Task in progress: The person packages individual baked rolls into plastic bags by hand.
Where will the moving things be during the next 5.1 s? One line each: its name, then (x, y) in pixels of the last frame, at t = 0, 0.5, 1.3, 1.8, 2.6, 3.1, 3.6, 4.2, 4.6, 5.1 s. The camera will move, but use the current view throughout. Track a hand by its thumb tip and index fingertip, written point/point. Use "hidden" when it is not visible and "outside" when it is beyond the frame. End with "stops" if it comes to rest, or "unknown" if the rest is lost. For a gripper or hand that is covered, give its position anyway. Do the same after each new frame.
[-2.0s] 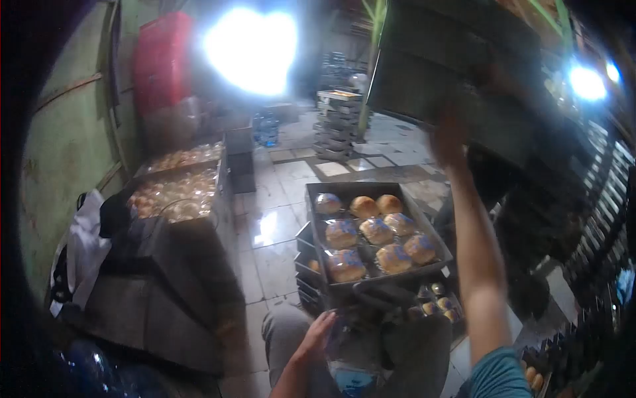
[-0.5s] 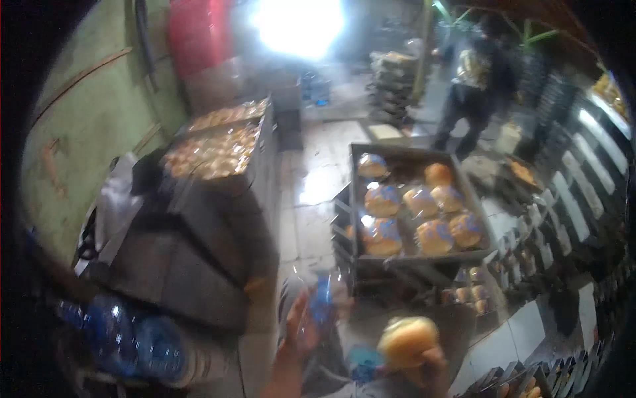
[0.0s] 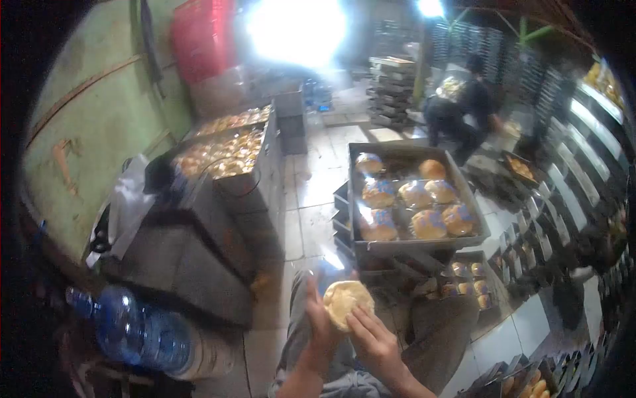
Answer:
round baked roll: (348, 302) (337, 282) (342, 309) (332, 301) (316, 321) (365, 295) (405, 167) stops
clear plastic bag with blue print: (335, 277) (338, 285) (350, 309) (336, 304) (315, 322) (366, 294) (405, 167) stops
left hand: (310, 275)/(339, 267) (307, 274)/(336, 265) (306, 314)/(303, 305) (310, 299)/(304, 299) (303, 322)/(297, 315) (342, 285)/(347, 270) (354, 302)/(355, 297) (294, 281)/(313, 258) (261, 147)/(288, 93) (212, 142)/(250, 100)
right hand: (354, 331)/(351, 316) (364, 386)/(358, 390) (346, 308)/(351, 306) (366, 297)/(363, 306) (337, 322)/(331, 321) (386, 293)/(384, 278) (380, 255)/(383, 257) (356, 350)/(358, 342) (356, 353)/(357, 339) (361, 355)/(361, 339)

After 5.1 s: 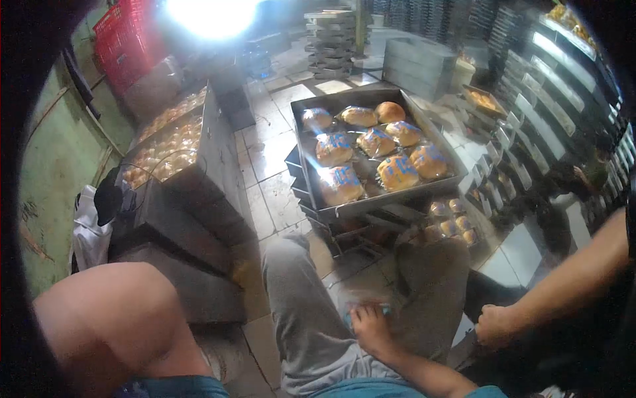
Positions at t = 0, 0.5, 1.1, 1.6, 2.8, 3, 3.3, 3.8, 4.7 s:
round baked roll: (390, 112) (390, 112) (390, 112) (390, 112) (391, 111) (419, 101) (371, 281) (327, 277) (313, 271)
clear plastic bag with blue print: hidden (364, 312) (367, 308) (349, 278) (270, 198) (267, 206) (264, 227) (304, 259) (313, 271)
right hand: (359, 326)/(354, 309) (355, 328)/(355, 312) (369, 316)/(367, 296) (330, 316)/(327, 284) (383, 103)/(395, 104) (426, 91)/(423, 91) (387, 293)/(364, 263) (344, 316)/(336, 294) (356, 300)/(352, 290)

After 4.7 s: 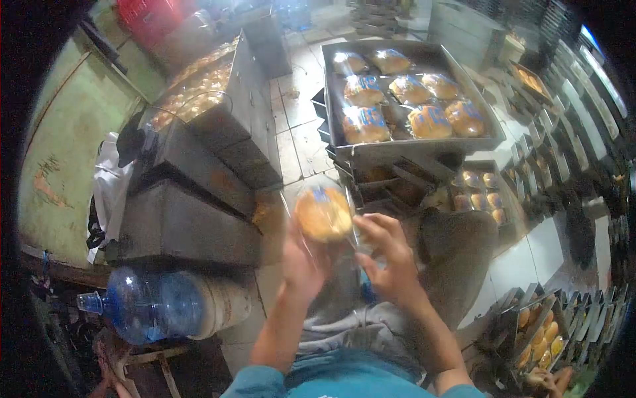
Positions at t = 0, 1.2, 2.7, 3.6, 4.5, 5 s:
round baked roll: (391, 62) (391, 62) (546, 165) (501, 179) stops
round baked roll: (323, 213) (303, 239) (570, 194) (512, 192) stops
square metal baking tray: (407, 98) (407, 98) (534, 198) (489, 190) (486, 195) (486, 195)
clear plastic bag with blue print: (391, 61) (391, 61) (546, 165) (501, 179) stops
clear plastic bag with blue print: (321, 211) (306, 241) (570, 194) (512, 192) stops
left hand: (292, 216)/(316, 199) (276, 248)/(273, 256) (337, 156)/(340, 153) (354, 182)/(347, 183) (339, 202)/(333, 201) (329, 209)/(325, 207)
right hand: (362, 250)/(359, 238) (332, 236)/(329, 245) (565, 282)/(564, 270) (507, 231)/(505, 229) (425, 298)/(426, 295) (415, 306)/(416, 302)

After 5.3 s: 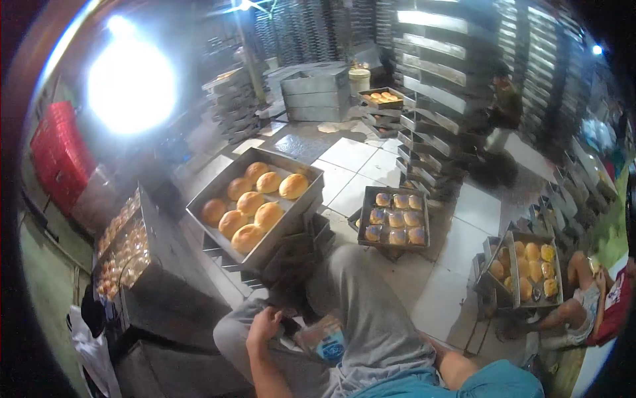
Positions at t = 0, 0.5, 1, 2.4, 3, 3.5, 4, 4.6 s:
clear plastic bag with blue print: hidden hidden hidden hidden hidden hidden (312, 308) (287, 261)
left hand: (280, 312)/(275, 312) (299, 301)/(296, 302) (286, 294)/(280, 296) (287, 297)/(284, 293) (289, 303)/(287, 300) (306, 311)/(305, 307) (295, 302)/(302, 301) (301, 287)/(289, 260)
right hand: (412, 343)/(411, 343) (400, 323)/(403, 327) (387, 241)/(389, 246) (361, 246)/(364, 218) (253, 264)/(255, 246) (315, 335)/(310, 324) (314, 299)/(306, 288) (301, 307)/(287, 273)

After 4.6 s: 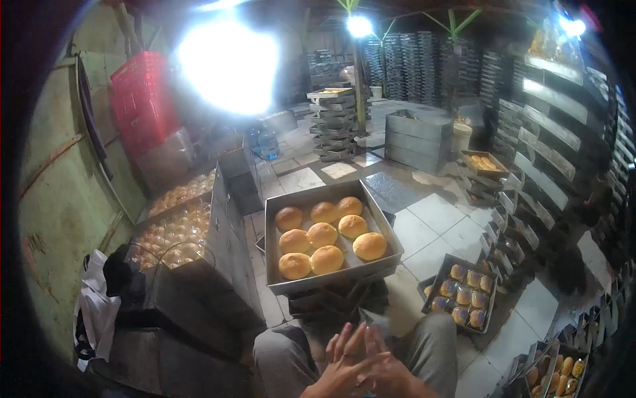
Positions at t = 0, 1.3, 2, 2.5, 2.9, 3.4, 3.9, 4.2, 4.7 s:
round baked roll: (370, 246) (377, 309) (321, 339) (280, 327) (290, 361) (286, 362) (283, 364) (301, 357) (351, 271)
clear plastic bag with blue print: (368, 333) (272, 319) (309, 331) (281, 330) (290, 359) (292, 364) (287, 365) (307, 359) (360, 272)
left hand: (373, 365)/(376, 339) (245, 320)/(261, 307) (298, 336)/(319, 324) (259, 328)/(286, 317) (276, 372)/(270, 367) (259, 360)/(258, 361) (262, 375)/(259, 376) (302, 378)/(295, 372) (348, 390)/(345, 377)
right hand: (359, 377)/(361, 343) (376, 307)/(376, 291) (328, 363)/(325, 335) outside (304, 355)/(302, 345) (308, 351)/(310, 352) (305, 357)/(303, 361) (312, 347)/(300, 347) (339, 271)/(351, 249)

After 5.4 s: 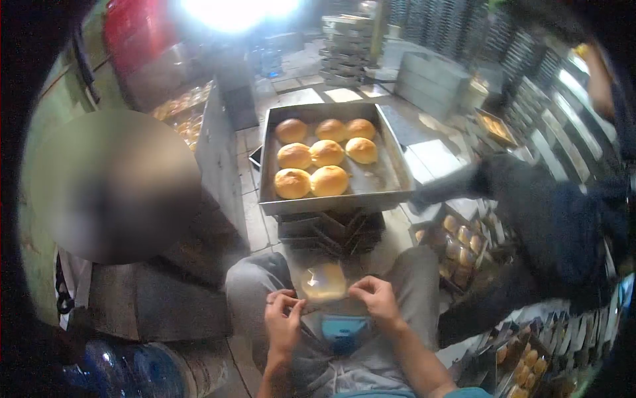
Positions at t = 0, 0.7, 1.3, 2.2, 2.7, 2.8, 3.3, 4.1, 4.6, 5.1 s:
round baked roll: (324, 283) (292, 318) (272, 321) (378, 168) stops
round baked roll: (290, 130) (290, 130) (290, 130) (290, 130) (290, 130) (290, 130) (290, 130) (291, 135) (334, 137) (305, 295)
clear plastic bag with blue print: (324, 283) (292, 318) (272, 321) (378, 167) stops
clear plastic bag with blue print: hidden hidden hidden hidden (352, 322) (355, 319) (351, 261) (253, 242) (251, 232) (282, 261)
left hand: (301, 302)/(296, 303) (263, 328)/(257, 331) (254, 342)/(256, 343) (332, 345)/(325, 327) (340, 308)/(340, 306) (342, 302)/(344, 295) (352, 300)/(342, 264) (233, 244)/(252, 232) (225, 239)/(247, 223) (247, 267)/(277, 248)
right hand: (351, 295)/(353, 290) (316, 307)/(318, 306) (293, 317)/(289, 320) (319, 282)/(318, 270) (367, 321)/(365, 316) (367, 323)/(364, 307) (334, 314)/(333, 273) (272, 129)/(282, 120) (324, 141)/(326, 135) (323, 324)/(323, 292)

